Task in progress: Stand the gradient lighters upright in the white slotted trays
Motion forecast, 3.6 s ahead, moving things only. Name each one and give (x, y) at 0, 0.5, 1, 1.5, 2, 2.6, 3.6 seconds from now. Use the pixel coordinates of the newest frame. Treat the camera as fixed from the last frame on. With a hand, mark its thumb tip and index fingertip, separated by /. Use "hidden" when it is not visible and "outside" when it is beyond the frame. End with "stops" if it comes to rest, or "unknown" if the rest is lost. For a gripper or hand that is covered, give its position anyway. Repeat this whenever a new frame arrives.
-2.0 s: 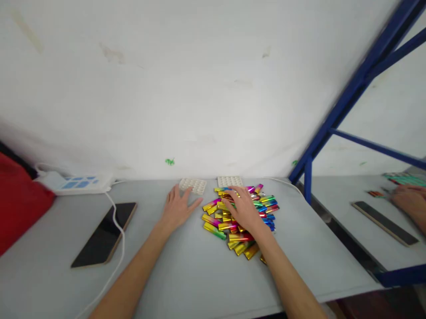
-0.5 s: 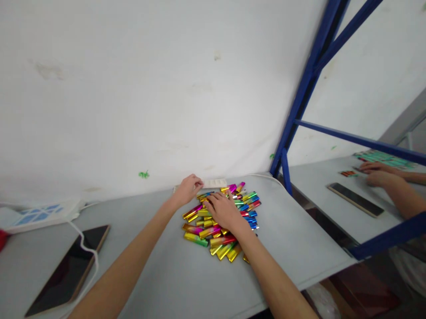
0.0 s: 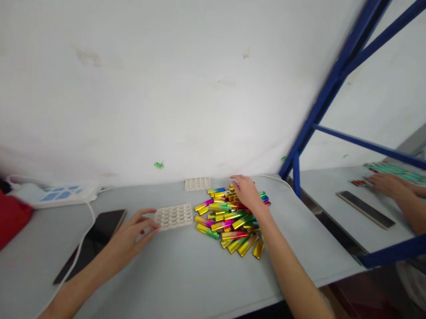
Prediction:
white slotted tray: (174, 216) (179, 223) (188, 227) stops
magenta-gold gradient lighter: hidden hidden (185, 193) (180, 205) (177, 204) (160, 216) (162, 211)
left hand: (159, 229)/(156, 232) (166, 241)/(172, 217) (178, 246)/(182, 222) (176, 253)/(174, 224) (174, 246)/(175, 221) (176, 247)/(175, 223) (173, 243)/(174, 218)
right hand: (232, 183)/(228, 180) (235, 187)/(234, 188) (194, 183)/(202, 189) (186, 200)/(196, 215) (186, 203)/(185, 210) (168, 220)/(175, 220) (220, 192)/(216, 192)

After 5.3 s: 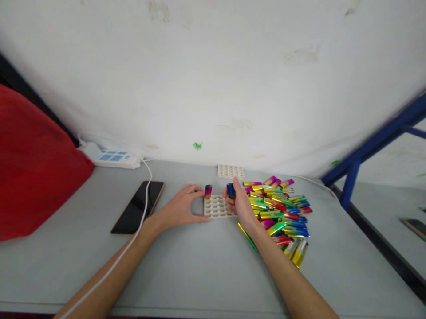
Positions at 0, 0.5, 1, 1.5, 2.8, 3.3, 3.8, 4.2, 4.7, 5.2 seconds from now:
blue-gold gradient lighter: hidden (216, 199) (209, 194) stops
green-gold gradient lighter: hidden hidden hidden hidden (233, 197) (234, 197) (229, 192) (216, 198) (208, 200) (207, 199)

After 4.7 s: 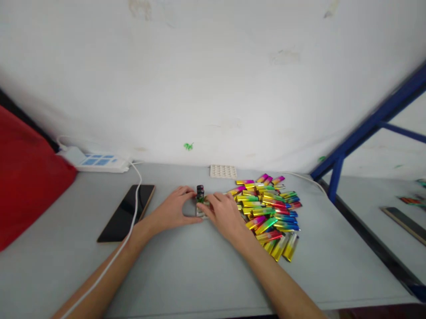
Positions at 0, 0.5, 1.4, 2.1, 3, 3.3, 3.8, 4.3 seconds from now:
magenta-gold gradient lighter: hidden (245, 182) (245, 177) (235, 191) (229, 198) (231, 197) (213, 204) (204, 206)
right hand: (200, 203)/(205, 205) (251, 186)/(246, 178) (244, 178)/(244, 178) (230, 181)/(230, 193) (219, 191)/(226, 206) (221, 192)/(225, 205) (206, 202)/(211, 210) (200, 206)/(205, 206)

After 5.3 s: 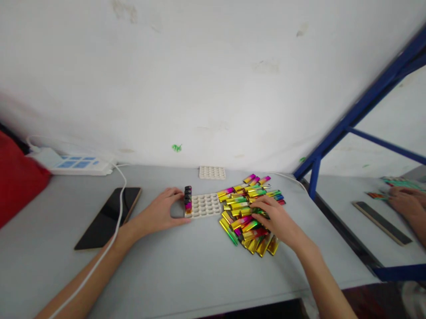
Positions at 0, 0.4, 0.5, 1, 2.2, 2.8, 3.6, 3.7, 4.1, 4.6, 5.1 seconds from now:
green-gold gradient lighter: (250, 211) (244, 190) (237, 185) (214, 195) (191, 211) (184, 213) stops
magenta-gold gradient lighter: hidden hidden hidden (248, 179) (248, 179) (250, 178) (251, 178) (252, 177) (247, 175) (242, 175) (220, 190)
right hand: (253, 212)/(249, 209) (242, 187)/(242, 187) (236, 177)/(234, 183) (206, 189)/(210, 206) (189, 215)/(193, 214) (231, 184)/(229, 186) (247, 174)/(255, 173) (245, 177)/(253, 174) (248, 175)/(245, 167) (237, 170)/(238, 166) (209, 184)/(218, 199)

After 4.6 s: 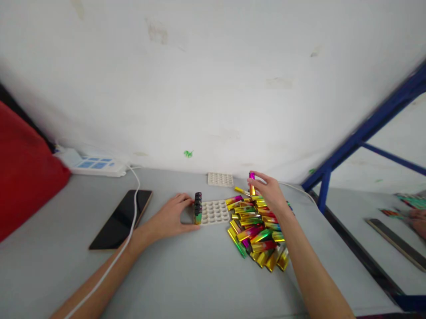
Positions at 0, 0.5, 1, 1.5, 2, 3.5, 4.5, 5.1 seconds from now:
white slotted tray: (212, 212) (212, 214) (210, 219) (211, 221) (209, 221) (208, 218) (209, 221) (209, 221)
magenta-gold gradient lighter: (252, 183) (231, 198) (228, 199) (209, 204) (204, 203) (206, 199) stops
silver-gold gradient lighter: (242, 191) (242, 191) (242, 191) (242, 191) (242, 191) (232, 203) (220, 212) (207, 207)
left hand: (199, 227)/(197, 209) (197, 228)/(197, 209) (193, 230)/(197, 211) (200, 239)/(196, 211) (200, 235)/(196, 212) stops
right hand: (247, 178)/(247, 174) (220, 191)/(228, 206) (220, 193)/(220, 205) (204, 204)/(208, 210) (202, 208)/(205, 208) (227, 191)/(225, 203) (213, 204)/(218, 215) (203, 210)/(207, 210)

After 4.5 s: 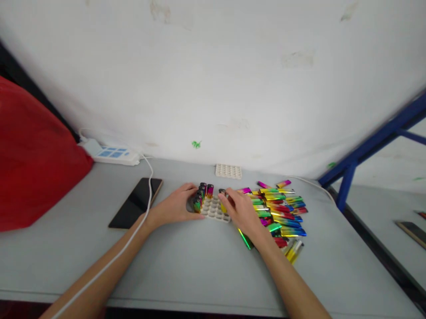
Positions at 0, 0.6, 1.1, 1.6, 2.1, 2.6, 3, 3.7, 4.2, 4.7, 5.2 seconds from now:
white slotted tray: (214, 209) (215, 210) (214, 206) (215, 202) (223, 201) stops
silver-gold gradient lighter: (223, 200) (210, 194) (228, 187) stops
green-gold gradient lighter: hidden hidden hidden (270, 191) (262, 177) (239, 189) (238, 193) (235, 192) (225, 195) (218, 195) (218, 194)
left hand: (205, 217)/(202, 197) (205, 220)/(202, 201) (204, 216)/(201, 198) (206, 211)/(204, 193) (214, 210)/(211, 192) stops
right hand: (219, 194)/(223, 204) (209, 199)/(213, 199) (241, 190)/(242, 193) (278, 194)/(274, 193) (268, 165)/(263, 172) (240, 173)/(236, 194) (236, 177)/(237, 199) (237, 179)/(228, 197) (224, 190)/(224, 192) (218, 197)/(224, 201) (282, 182)/(277, 177)

